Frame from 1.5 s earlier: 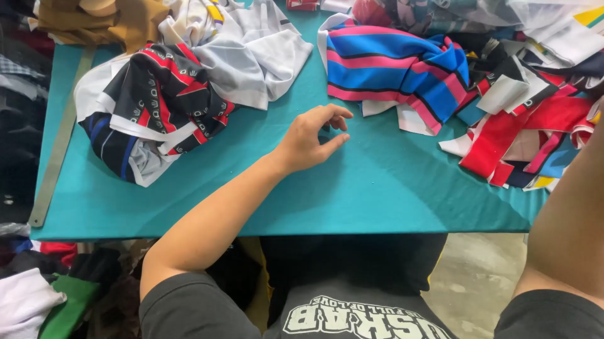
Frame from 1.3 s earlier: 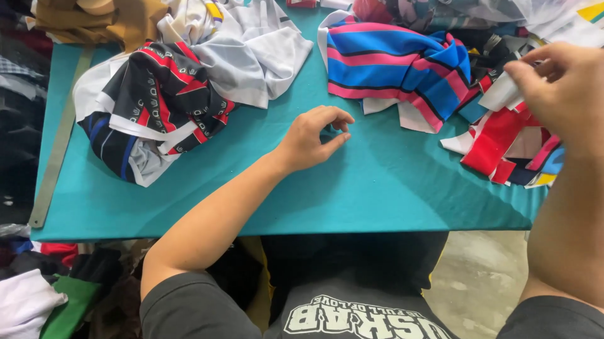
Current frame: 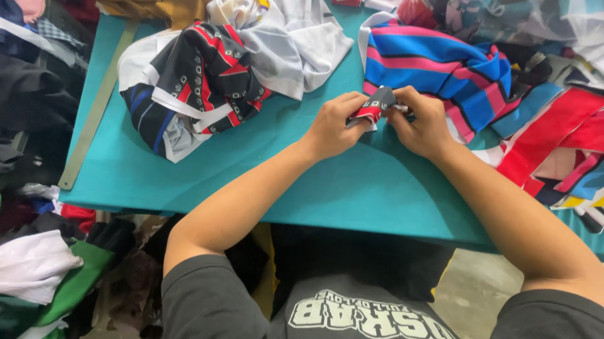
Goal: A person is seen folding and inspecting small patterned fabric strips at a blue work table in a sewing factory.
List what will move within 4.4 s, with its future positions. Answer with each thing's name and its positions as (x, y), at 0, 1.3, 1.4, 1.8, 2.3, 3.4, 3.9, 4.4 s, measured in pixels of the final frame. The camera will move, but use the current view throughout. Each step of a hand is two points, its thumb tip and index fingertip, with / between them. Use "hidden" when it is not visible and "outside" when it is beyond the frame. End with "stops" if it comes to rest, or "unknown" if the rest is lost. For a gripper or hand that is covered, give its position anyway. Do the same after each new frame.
black and red patterned fabric strip with white backing: (377, 105) (380, 113) (381, 112) (381, 115) (381, 116) (398, 91) (401, 85) (381, 100)
left hand: (371, 118)/(374, 111) (379, 118)/(381, 102) (379, 119)/(381, 104) (381, 120)/(384, 104) (380, 121)/(381, 106) (358, 90)/(358, 96) (372, 113)/(379, 113) (376, 117)/(377, 118)
right hand: (384, 105)/(386, 103) (386, 120)/(376, 106) (384, 120)/(376, 108) (386, 118)/(376, 109) (387, 118)/(375, 107) (462, 81)/(445, 79) (445, 76)/(455, 57) (403, 96)/(411, 71)

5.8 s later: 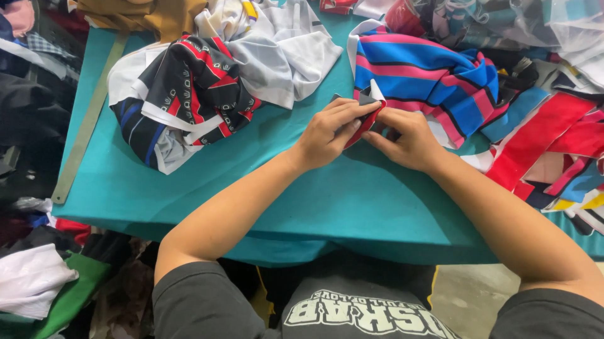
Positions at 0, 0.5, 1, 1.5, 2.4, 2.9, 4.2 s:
black and red patterned fabric strip with white backing: (369, 113) (371, 119) (373, 118) (372, 126) (368, 133) stops
left hand: (358, 120)/(379, 106) (358, 117)/(373, 96) (357, 118)/(374, 98) (351, 116)/(367, 94) (349, 126)/(352, 128) (348, 127)/(360, 124) (340, 133)/(359, 123)
right hand: (364, 134)/(366, 129) (369, 123)/(364, 124) (376, 128)/(369, 122) (381, 140)/(370, 125) (364, 139)/(355, 116) (365, 145)/(356, 121) (361, 142)/(351, 122)

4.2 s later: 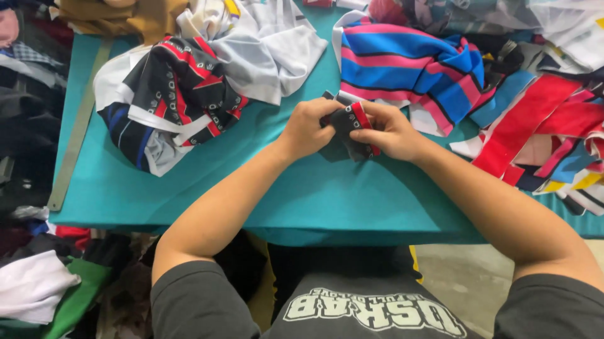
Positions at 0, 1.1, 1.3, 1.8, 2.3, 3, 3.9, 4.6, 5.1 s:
black and red patterned fabric strip with white backing: (353, 126) (390, 148) (363, 139) (348, 153) (346, 136) (350, 139) (336, 139) (332, 138) (348, 144)
left hand: (328, 124)/(346, 114) (367, 111)/(370, 102) (365, 123)/(365, 123) (345, 106)/(354, 98) (347, 109)/(345, 123) (371, 146)/(368, 101) (336, 81)/(338, 78) (293, 126)/(288, 120) (349, 142)/(349, 132)
right hand: (349, 133)/(337, 113) (404, 104)/(388, 88) (376, 115)/(361, 97) (351, 132)/(341, 118) (353, 119)/(345, 101) (354, 110)/(349, 105) (356, 131)/(359, 119) (365, 133)/(363, 135) (366, 131)/(364, 135)

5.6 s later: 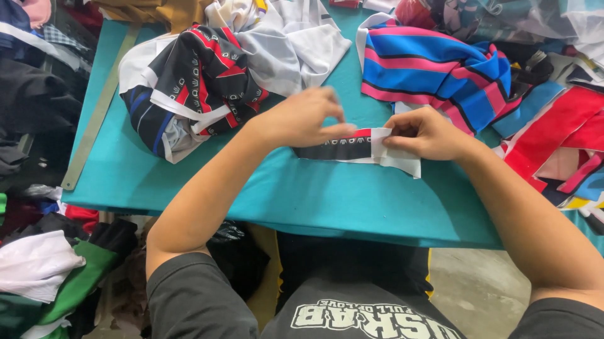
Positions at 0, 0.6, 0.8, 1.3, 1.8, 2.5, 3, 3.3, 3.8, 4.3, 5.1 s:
black and red patterned fabric strip with white backing: (361, 146) (379, 141) (334, 138) (334, 138) (334, 138) (334, 138) (334, 138) (334, 138) (368, 143) (371, 134) (370, 127)
left hand: (349, 132)/(331, 132) (368, 134)/(346, 152) (380, 117)/(364, 133) (387, 121)/(392, 126) (421, 176)/(447, 121) (431, 215)/(471, 124) (455, 175)/(441, 148) (382, 124)/(372, 119) (367, 134)/(363, 128) (363, 121)/(368, 116) (356, 120)/(356, 115)
right hand: (384, 142)/(382, 139) (387, 126)/(385, 116) (392, 105)/(395, 88) (417, 99)/(419, 71) (392, 117)/(392, 74) (467, 129)/(429, 60) (447, 188)/(455, 142) (420, 114)/(431, 92) (398, 139)/(405, 135) (398, 134)/(398, 132) (398, 120)/(399, 120)

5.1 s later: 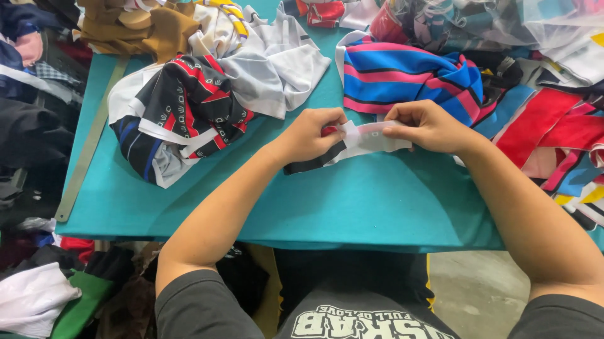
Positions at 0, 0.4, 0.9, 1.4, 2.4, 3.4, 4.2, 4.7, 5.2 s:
black and red patterned fabric strip with white backing: (349, 143) (368, 146) (372, 144) (365, 145) (363, 142) (329, 138) (347, 136) (353, 140) (359, 132)
left hand: (341, 134)/(341, 129) (375, 132)/(376, 125) (385, 132)/(382, 125) (380, 126)/(376, 120) (383, 125)/(378, 122) (266, 140)/(261, 148) (279, 137)/(276, 139) (287, 149)/(285, 147) (294, 132)/(290, 123)
right hand: (382, 132)/(383, 132) (384, 130)/(383, 127) (394, 131)/(388, 123) (389, 130)/(385, 121) (388, 116)/(386, 119) (416, 105)/(413, 108) (420, 120)/(415, 121) (429, 117)/(428, 116) (430, 115)/(430, 111)

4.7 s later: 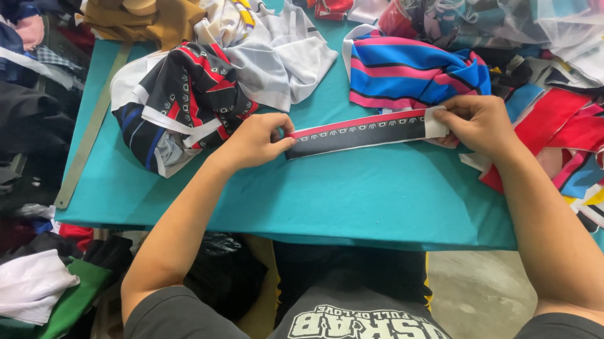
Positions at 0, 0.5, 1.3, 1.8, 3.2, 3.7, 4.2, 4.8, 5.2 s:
black and red patterned fabric strip with white backing: (363, 133) (368, 126) (375, 137) (379, 140) (337, 156) (338, 155) (342, 155) (355, 146) (359, 146)
left hand: (293, 142)/(290, 140) (300, 125)/(296, 116) (302, 144)/(291, 136) (313, 144)/(307, 137) (322, 152)/(320, 143) (322, 145)/(319, 145) (338, 146)/(328, 134) (326, 144)/(329, 139) (327, 151)/(328, 146)
right hand: (437, 113)/(436, 112) (438, 111)/(437, 108) (449, 115)/(446, 113) (452, 115)/(446, 115) (336, 140)/(329, 128) (333, 140)/(323, 126) (342, 133)/(325, 119) (375, 120)/(357, 112) (387, 118)/(383, 115)

